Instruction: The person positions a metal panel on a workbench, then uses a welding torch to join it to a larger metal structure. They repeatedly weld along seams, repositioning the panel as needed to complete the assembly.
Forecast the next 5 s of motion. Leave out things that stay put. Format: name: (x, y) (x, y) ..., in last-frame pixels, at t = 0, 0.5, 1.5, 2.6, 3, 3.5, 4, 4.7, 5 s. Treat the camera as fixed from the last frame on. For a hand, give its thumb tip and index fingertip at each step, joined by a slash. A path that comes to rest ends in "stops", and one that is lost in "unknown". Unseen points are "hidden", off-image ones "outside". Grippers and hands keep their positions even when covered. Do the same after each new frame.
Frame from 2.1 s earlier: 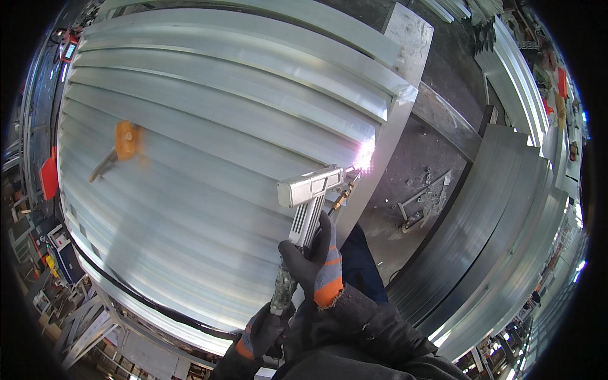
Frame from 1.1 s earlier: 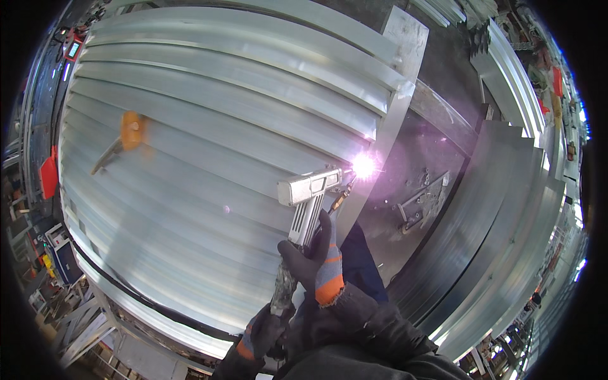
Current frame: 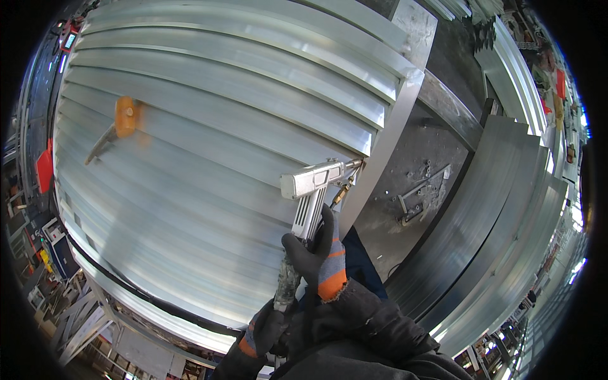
silver laser welding gun with black cable: (312, 189) (313, 189) (309, 201) (303, 212) (297, 216) (301, 213) (302, 215) (298, 221) (297, 225)
left hand: (279, 308)/(289, 305) (281, 312)/(289, 303) (281, 318)/(288, 311) (279, 324)/(286, 320) (275, 325)/(283, 320) (274, 324)/(285, 318) (278, 323)/(286, 319) (278, 332)/(285, 323) (277, 333)/(283, 325)
right hand: (287, 238)/(314, 207) (289, 238)/(313, 209) (284, 251)/(313, 216) (277, 264)/(311, 227) (273, 266)/(304, 230) (278, 262)/(304, 231) (277, 263)/(302, 233) (274, 271)/(302, 238) (273, 274)/(300, 242)

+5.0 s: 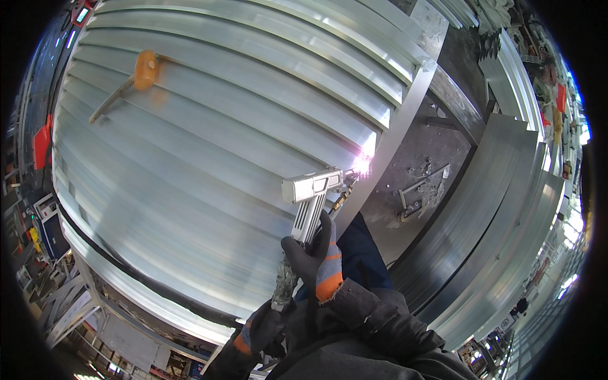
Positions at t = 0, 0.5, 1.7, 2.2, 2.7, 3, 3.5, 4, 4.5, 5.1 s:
silver laser welding gun with black cable: (312, 194) (311, 200) (305, 206) (307, 205) (308, 206) (305, 210) (301, 216) (299, 222) (295, 228) (301, 217)
left hand: (283, 314)/(288, 306) (284, 319)/(290, 308) (283, 323)/(288, 309) (281, 319)/(290, 309) (284, 325)/(289, 310) (284, 323)/(290, 311) (280, 324)/(285, 319) (277, 330)/(282, 318) (283, 339)/(282, 330) (284, 326)/(286, 323)
right hand: (287, 242)/(316, 210) (285, 247)/(313, 216) (280, 252)/(307, 224) (282, 250)/(306, 224) (282, 252)/(307, 226) (282, 255)/(304, 225) (277, 262)/(302, 234) (275, 269)/(301, 240) (269, 278)/(297, 245) (278, 268)/(306, 230)

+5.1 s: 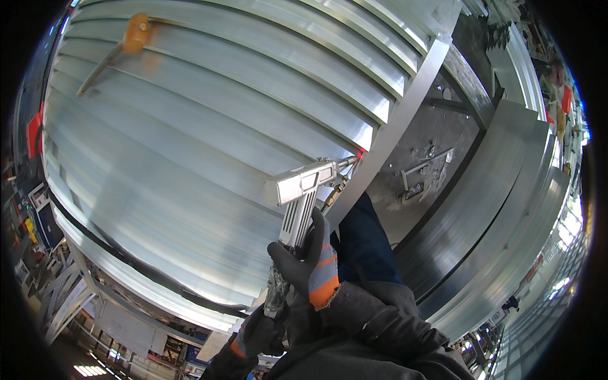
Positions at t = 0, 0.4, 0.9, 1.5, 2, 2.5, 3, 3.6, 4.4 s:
silver laser welding gun with black cable: (302, 192) (304, 188) (310, 185) (309, 187) (305, 193) (302, 199) (299, 206) (293, 212) (306, 190)
left hand: (282, 315)/(284, 311) (283, 315)/(286, 309) (280, 320)/(284, 310) (280, 320)/(285, 312) (280, 323)/(282, 312) (278, 325)/(280, 315) (279, 328)/(280, 318) (272, 330)/(276, 324) (283, 319)/(285, 307)
right hand: (276, 250)/(308, 207) (277, 244)/(312, 204) (285, 240)/(315, 201) (284, 242)/(316, 204) (278, 249)/(310, 213) (275, 256)/(307, 218) (272, 261)/(303, 225) (266, 273)/(301, 227) (282, 246)/(316, 204)

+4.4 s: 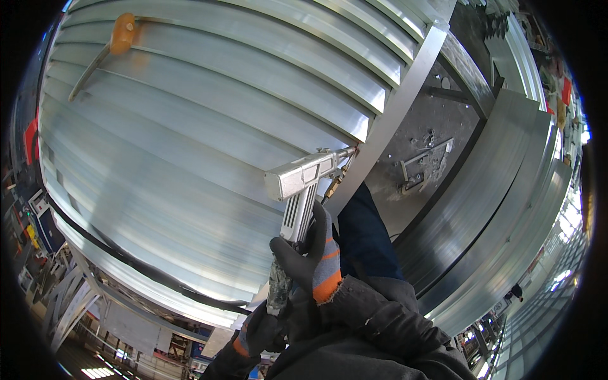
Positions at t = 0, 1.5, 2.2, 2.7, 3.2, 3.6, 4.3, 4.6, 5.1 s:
silver laser welding gun with black cable: (301, 184) (372, 21) outside (392, 30) (408, 90) (329, 220) (344, 234) (336, 232) (328, 241)
left hand: (281, 316)/(283, 304) (325, 273)/(316, 270) (283, 245)/(279, 254) (286, 263)/(276, 270) (263, 303)/(253, 301) (289, 298)/(269, 285) (309, 301)/(310, 287) (307, 296)/(307, 282) (302, 292)/(300, 282)
right hand: (276, 243)/(310, 199) (364, 35)/(357, 52) (356, 12)/(356, 23) (374, 38)/(367, 38) (390, 120)/(377, 140) (298, 245)/(301, 232) (320, 283)/(325, 259) (316, 277)/(320, 254) (308, 278)/(313, 260)

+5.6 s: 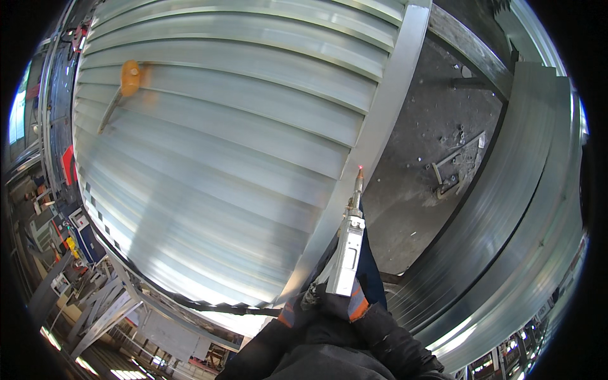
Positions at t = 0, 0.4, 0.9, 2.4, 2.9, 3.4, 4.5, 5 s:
silver laser welding gun with black cable: (346, 253) (328, 268) (348, 259) hidden (342, 366) (357, 194) (345, 255) (358, 238)
left hand: (320, 305)/(321, 293) (306, 328)/(308, 315) (317, 321)/(318, 309) (284, 353)/(230, 313) (288, 314)/(269, 299) (243, 277)/(243, 275) (333, 306)/(321, 285) (337, 286)/(332, 268)
right hand: (318, 288)/(320, 271) (290, 310)/(304, 269) (310, 295)/(323, 266) outside/(209, 334) (379, 140)/(276, 101) (323, 170)/(336, 214) (309, 285)/(310, 280) (329, 265)/(331, 257)

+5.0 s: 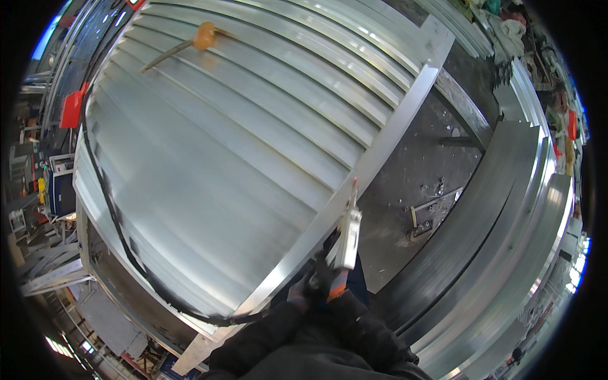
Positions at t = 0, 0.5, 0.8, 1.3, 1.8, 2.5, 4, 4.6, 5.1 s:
silver laser welding gun with black cable: (348, 240) (343, 265) (333, 272) (333, 265) (283, 221) (293, 212) (291, 219) (290, 221) (287, 226)
left hand: (320, 285)/(315, 270) (312, 303)/(307, 285) (303, 307)/(301, 295) (302, 308)/(296, 293) (275, 297)/(274, 273) (269, 290)/(275, 268) (262, 301)/(262, 282) (260, 305)/(266, 289) (259, 312)/(261, 287)
right hand: (318, 260)/(321, 253) (313, 275)/(318, 262) (305, 281)/(308, 269) (300, 277)/(308, 262) (256, 255)/(291, 224) (262, 245)/(300, 216) (263, 248)/(296, 224) (259, 251)/(297, 225) (255, 258)/(293, 231)

